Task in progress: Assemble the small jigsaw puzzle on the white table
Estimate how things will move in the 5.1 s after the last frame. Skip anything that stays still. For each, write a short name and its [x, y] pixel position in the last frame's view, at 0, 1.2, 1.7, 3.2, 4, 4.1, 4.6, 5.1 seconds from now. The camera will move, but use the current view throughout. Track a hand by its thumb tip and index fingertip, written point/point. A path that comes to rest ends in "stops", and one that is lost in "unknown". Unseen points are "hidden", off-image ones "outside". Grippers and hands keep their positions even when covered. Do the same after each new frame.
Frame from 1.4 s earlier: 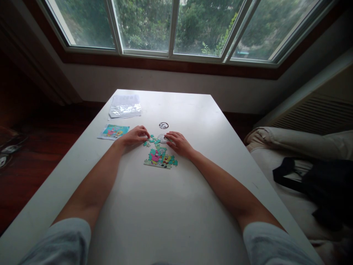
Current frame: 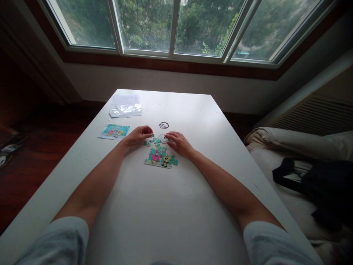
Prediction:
teal jigsaw piece: [152, 135] [159, 138] [161, 139] [159, 135] [143, 142] [143, 142] [143, 142] hidden
left hand: [153, 136]/[152, 134] [160, 139]/[159, 139] [161, 141]/[162, 141] [159, 135]/[159, 137] [140, 146]/[139, 148] [138, 147]/[137, 149] [141, 143]/[139, 144] [144, 142]/[147, 141]
right hand: [167, 142]/[164, 136] [168, 139]/[166, 137] [168, 139]/[170, 138] stops

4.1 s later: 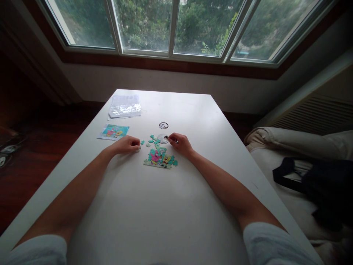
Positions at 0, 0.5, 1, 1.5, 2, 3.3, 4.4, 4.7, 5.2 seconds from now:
left hand: [138, 148]/[136, 150] [140, 144]/[139, 145] [144, 143]/[146, 141] [146, 145]/[151, 144] [148, 148]/[153, 146] [144, 143]/[147, 143] stops
right hand: [169, 140]/[168, 141] [169, 140]/[168, 141] [169, 140]/[168, 141] [176, 134]/[175, 135] [185, 134]/[181, 133] [179, 137]/[177, 137] stops

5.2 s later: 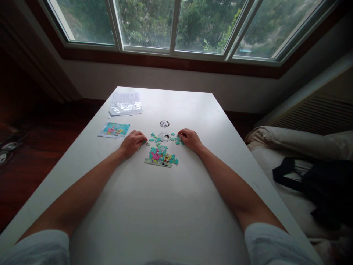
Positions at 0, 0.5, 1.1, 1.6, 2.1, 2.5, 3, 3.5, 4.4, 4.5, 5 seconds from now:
green and beige jigsaw piece: hidden [145, 142] [147, 152] [148, 156] [148, 156] [148, 157] [148, 157] [148, 156] [145, 152] stops
left hand: [144, 141]/[148, 141] [144, 141]/[147, 142] [145, 157]/[146, 157] [146, 162]/[145, 159] [146, 162]/[146, 158] [146, 161]/[145, 158] [146, 162]/[145, 158] [146, 162]/[145, 158] [134, 147]/[137, 146] [136, 150]/[139, 148] [140, 154]/[141, 152]
right hand: [180, 135]/[178, 135] [180, 135]/[178, 135] [167, 146]/[167, 148] [159, 165]/[151, 162] stops

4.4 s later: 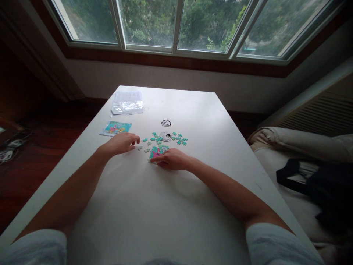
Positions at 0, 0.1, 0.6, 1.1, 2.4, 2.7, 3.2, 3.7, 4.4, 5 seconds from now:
pale green jigsaw edge piece: [139, 148] [139, 148] [142, 147] [146, 150] [148, 155] [149, 156] stops
left hand: [136, 146]/[139, 145] [137, 149]/[141, 147] [141, 153]/[142, 151] [142, 156]/[143, 154] [144, 159]/[146, 158] [145, 161]/[146, 160] [145, 159]/[146, 158] [144, 160]/[146, 160] [147, 160]/[149, 158] [147, 157]/[145, 158]

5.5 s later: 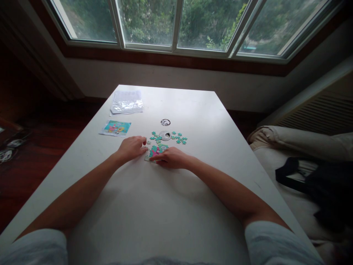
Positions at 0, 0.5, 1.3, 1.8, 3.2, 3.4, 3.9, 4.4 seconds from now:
green jigsaw corner piece: hidden hidden hidden hidden [172, 134] [174, 138] [183, 149] [189, 154]
left hand: [146, 148]/[144, 146] [147, 149]/[147, 148] [147, 152]/[148, 150] [151, 143]/[152, 141] [164, 167]/[170, 157] [166, 169]/[174, 156] [170, 166]/[180, 153] [173, 162]/[182, 152]
right hand: [159, 162]/[151, 160] [159, 162]/[151, 160] [159, 163]/[151, 161] [161, 146]/[162, 147] [172, 134]/[174, 136] [174, 138]/[175, 140] [184, 150]/[185, 152] [190, 154]/[191, 157]

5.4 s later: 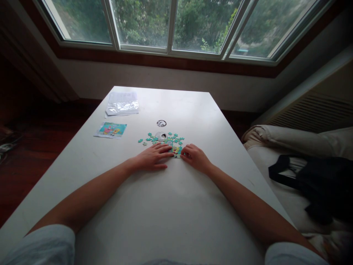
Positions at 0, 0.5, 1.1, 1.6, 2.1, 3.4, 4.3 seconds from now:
right hand: [182, 155]/[183, 157] [180, 156]/[182, 158] [181, 152]/[183, 154] [184, 146]/[180, 144] [181, 141]/[179, 139] [182, 144]/[179, 142] [181, 146]/[179, 144]

